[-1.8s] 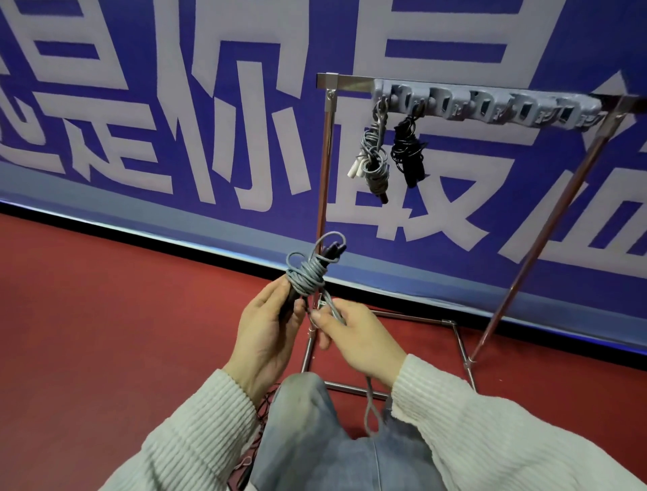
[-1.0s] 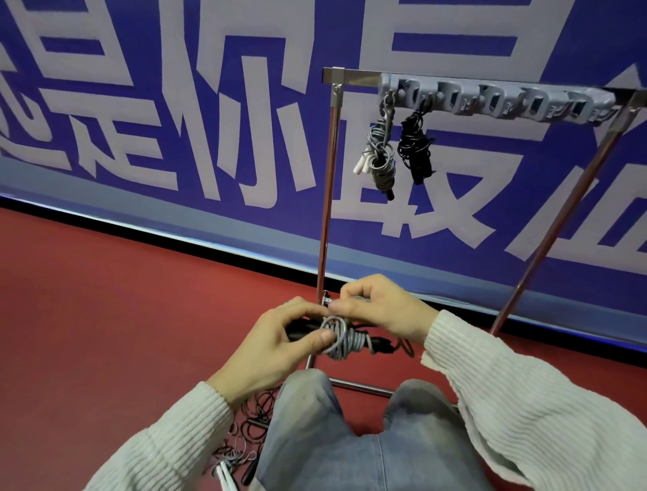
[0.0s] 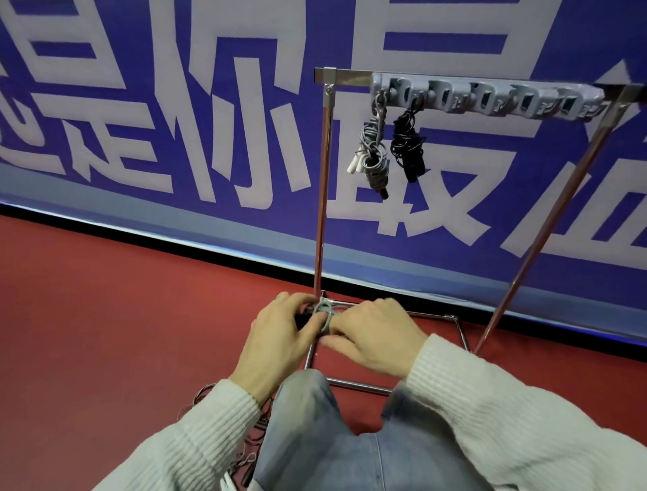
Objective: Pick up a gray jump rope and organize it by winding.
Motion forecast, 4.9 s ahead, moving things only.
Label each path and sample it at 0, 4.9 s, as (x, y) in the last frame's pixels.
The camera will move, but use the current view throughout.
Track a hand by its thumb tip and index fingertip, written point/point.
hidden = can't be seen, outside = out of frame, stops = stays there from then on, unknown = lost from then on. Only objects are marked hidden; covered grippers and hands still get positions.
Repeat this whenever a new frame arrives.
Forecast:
gray jump rope with black handles: (321, 318) (336, 335)
left hand: (322, 311)/(320, 300) (333, 302)/(342, 298)

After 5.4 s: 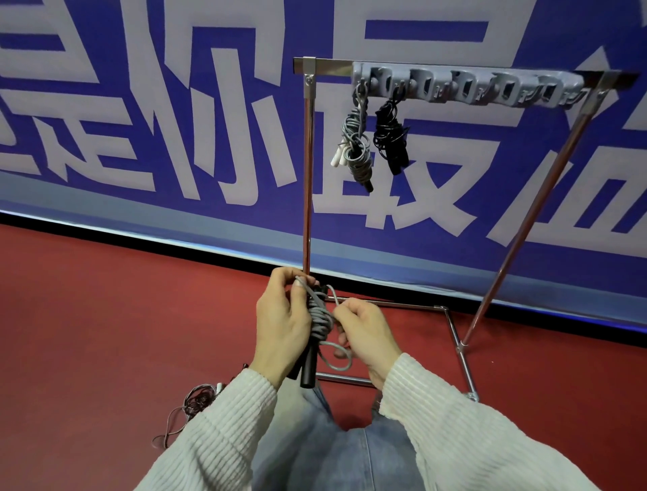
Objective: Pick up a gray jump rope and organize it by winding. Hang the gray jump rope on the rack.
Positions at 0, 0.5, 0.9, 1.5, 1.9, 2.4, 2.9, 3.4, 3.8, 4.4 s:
gray jump rope with black handles: (317, 324) (349, 293) (396, 208) (396, 139) (392, 147) (401, 142) (413, 132) stops
left hand: (295, 280)/(306, 280) (346, 246)/(352, 248) (403, 139)/(414, 137) (401, 79)/(399, 75) (392, 90)/(396, 88) (377, 99)/(388, 87) (354, 120)/(368, 117) (322, 160)/(334, 159) (258, 226)/(265, 229) (217, 313)/(225, 314)
right hand: (334, 310)/(333, 321) (358, 260)/(356, 259) (411, 152)/(408, 152) (413, 89)/(413, 84) (407, 101)/(409, 96) (416, 105)/(414, 104) (388, 127)/(385, 126) (341, 163)/(338, 163) (279, 235)/(278, 234) (236, 321)/(234, 322)

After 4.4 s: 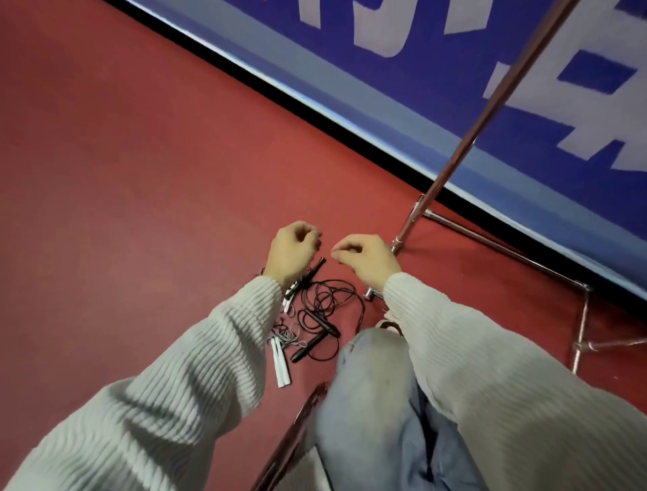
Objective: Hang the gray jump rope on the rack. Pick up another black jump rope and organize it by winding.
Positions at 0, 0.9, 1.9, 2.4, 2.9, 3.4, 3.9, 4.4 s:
black jump rope: (323, 316) (324, 304) (338, 287) (272, 329) (257, 380) (241, 311) (318, 355) hidden
left hand: (312, 234)/(321, 239) (326, 337)/(328, 319) (314, 271)/(329, 263) (257, 245)/(245, 235) (281, 234)/(289, 255) (226, 203)/(234, 180) (331, 269)/(346, 282) unknown
right hand: (332, 254)/(330, 254) (349, 292)/(348, 296) (358, 282)/(340, 243) (357, 236)/(352, 264) (382, 237)/(365, 162) (376, 221)/(351, 253) (500, 164)/(454, 187) (318, 348)/(358, 281)

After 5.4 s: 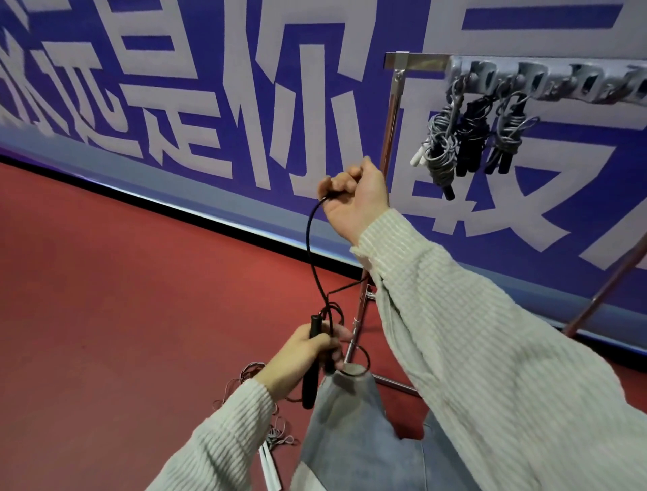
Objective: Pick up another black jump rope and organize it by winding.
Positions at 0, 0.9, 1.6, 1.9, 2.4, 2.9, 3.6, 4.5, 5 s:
black jump rope: (321, 329) (299, 295) (292, 304) (317, 267) (334, 279) (331, 287) (337, 273) (385, 326) (370, 295)
left hand: (334, 340)/(347, 337) (303, 236)/(314, 247) (334, 291)/(333, 295) (312, 277)/(307, 259) (346, 299)/(341, 288) (346, 277)/(349, 274) (337, 289)/(326, 295) (368, 330)/(368, 316) (357, 308)/(356, 276)
right hand: (364, 162)/(354, 176) (316, 277)/(308, 291) (311, 294)/(306, 292) (303, 265)/(304, 265) (347, 249)/(349, 263) (340, 251)/(339, 271) (361, 246)/(350, 263) (366, 271)/(370, 280) (398, 251)/(389, 249)

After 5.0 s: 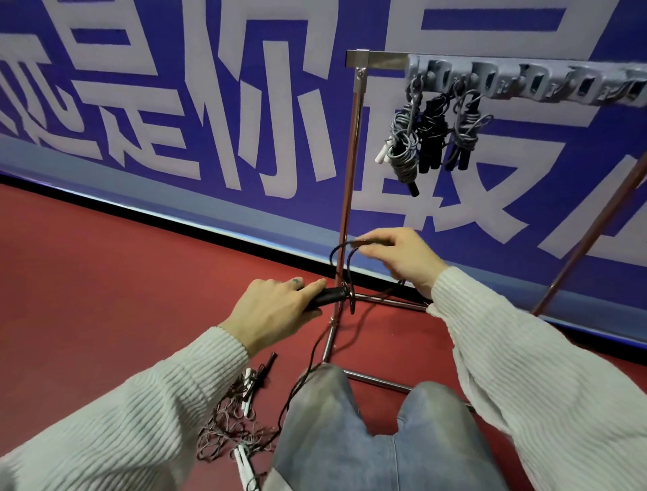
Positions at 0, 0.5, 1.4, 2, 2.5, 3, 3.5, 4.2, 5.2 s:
black jump rope: (336, 295) (322, 278) (301, 330) (337, 299) (330, 277) (323, 293) (333, 295) (351, 343) (316, 317)
left hand: (324, 308)/(323, 276) (317, 292)/(305, 240) (326, 304)/(329, 308) (334, 312)/(327, 286) (324, 283)/(330, 272) (314, 296)/(301, 292) (327, 302)/(316, 293) (339, 359)/(320, 327) (301, 328)/(303, 308)
right hand: (362, 249)/(353, 247) (310, 325)/(327, 337) (300, 311)/(306, 330) (345, 273)/(343, 278) (331, 290)/(327, 299) (336, 298)/(332, 300) (335, 296)/(333, 321) (330, 306)/(347, 314) (345, 312)/(348, 329)

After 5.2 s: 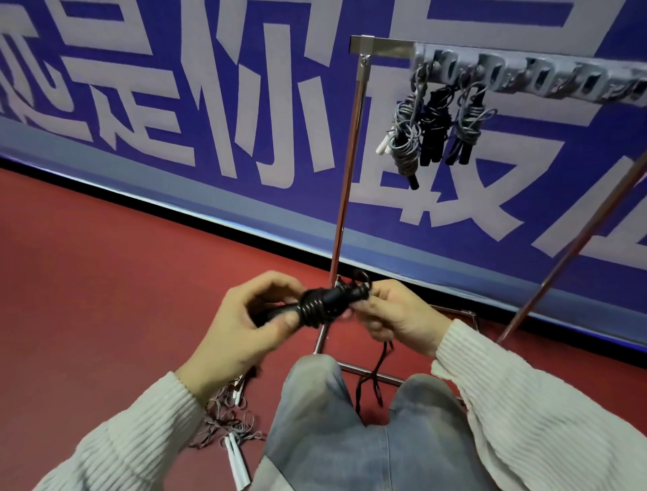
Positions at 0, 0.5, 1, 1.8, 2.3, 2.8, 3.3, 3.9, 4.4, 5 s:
black jump rope: (315, 307) (339, 329) (327, 301) (324, 322) (354, 341) (300, 276) (352, 328) (294, 272) (299, 246) (254, 233)
left hand: (301, 317)/(302, 297) (326, 326)/(337, 316) (320, 305)/(302, 308) (337, 334)/(335, 317) (327, 356)/(331, 330) (290, 290)/(283, 280) (334, 350)/(324, 323) (281, 286)/(309, 276) (285, 261)/(316, 253) (243, 248)/(265, 239)
right hand: (344, 303)/(347, 319) (338, 292)/(341, 294) (320, 331)/(329, 333) (337, 320)/(326, 313) (346, 309)/(348, 316) (329, 355)/(323, 365) (347, 325)/(339, 324) (333, 348)/(329, 331) (315, 320)/(322, 334) (338, 323)/(329, 323)

